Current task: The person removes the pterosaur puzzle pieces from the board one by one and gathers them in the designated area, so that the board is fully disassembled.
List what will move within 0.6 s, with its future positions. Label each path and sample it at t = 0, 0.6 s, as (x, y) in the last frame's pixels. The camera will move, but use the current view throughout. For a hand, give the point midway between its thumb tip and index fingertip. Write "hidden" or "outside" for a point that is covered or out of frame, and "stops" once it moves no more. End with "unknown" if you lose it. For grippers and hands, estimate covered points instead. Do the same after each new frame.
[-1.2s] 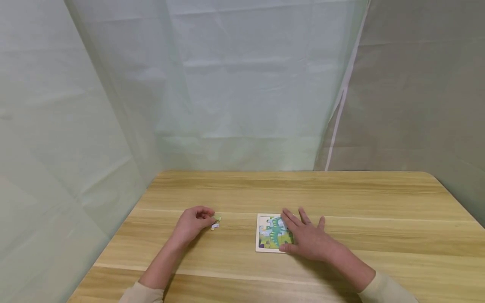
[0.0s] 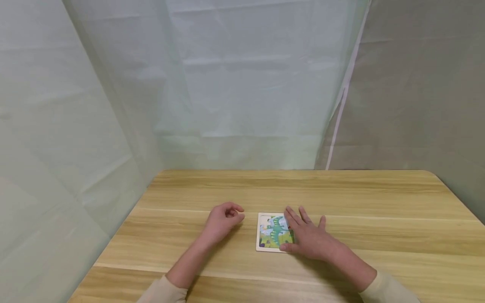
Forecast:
left hand: (235, 215) (253, 219)

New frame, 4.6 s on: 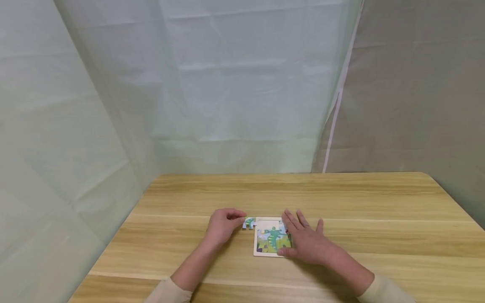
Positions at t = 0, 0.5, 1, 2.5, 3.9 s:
puzzle piece with green dinosaur head: (249, 223) (238, 224) (229, 226) hidden (228, 227)
left hand: (236, 219) (226, 220) (218, 222) (245, 226) (272, 228)

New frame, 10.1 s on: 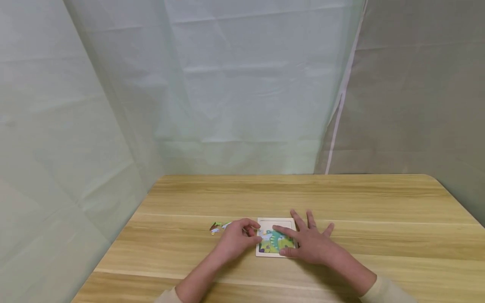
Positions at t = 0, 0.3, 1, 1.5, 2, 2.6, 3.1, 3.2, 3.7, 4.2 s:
light blue puzzle piece with green edge: (266, 237) (266, 237) (266, 236) (265, 236) (264, 233) (246, 233) (232, 237) (228, 238) (218, 241) hidden
left hand: (252, 235) (255, 237) (255, 238) (253, 235) (249, 231) (233, 230) (219, 233) (216, 234) (205, 237) unknown

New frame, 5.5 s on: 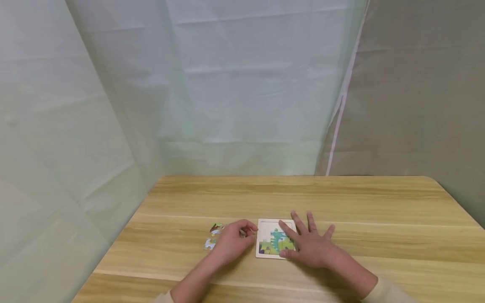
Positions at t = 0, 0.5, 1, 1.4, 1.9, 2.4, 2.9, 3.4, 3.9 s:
puzzle piece with teal dinosaur body: (277, 237) (277, 237) (277, 237) (276, 237) (276, 237) (273, 233) (262, 234) (244, 241) hidden
left hand: (248, 235) (262, 236) (266, 240) (266, 239) (266, 239) (263, 234) (252, 235) (235, 242) unknown

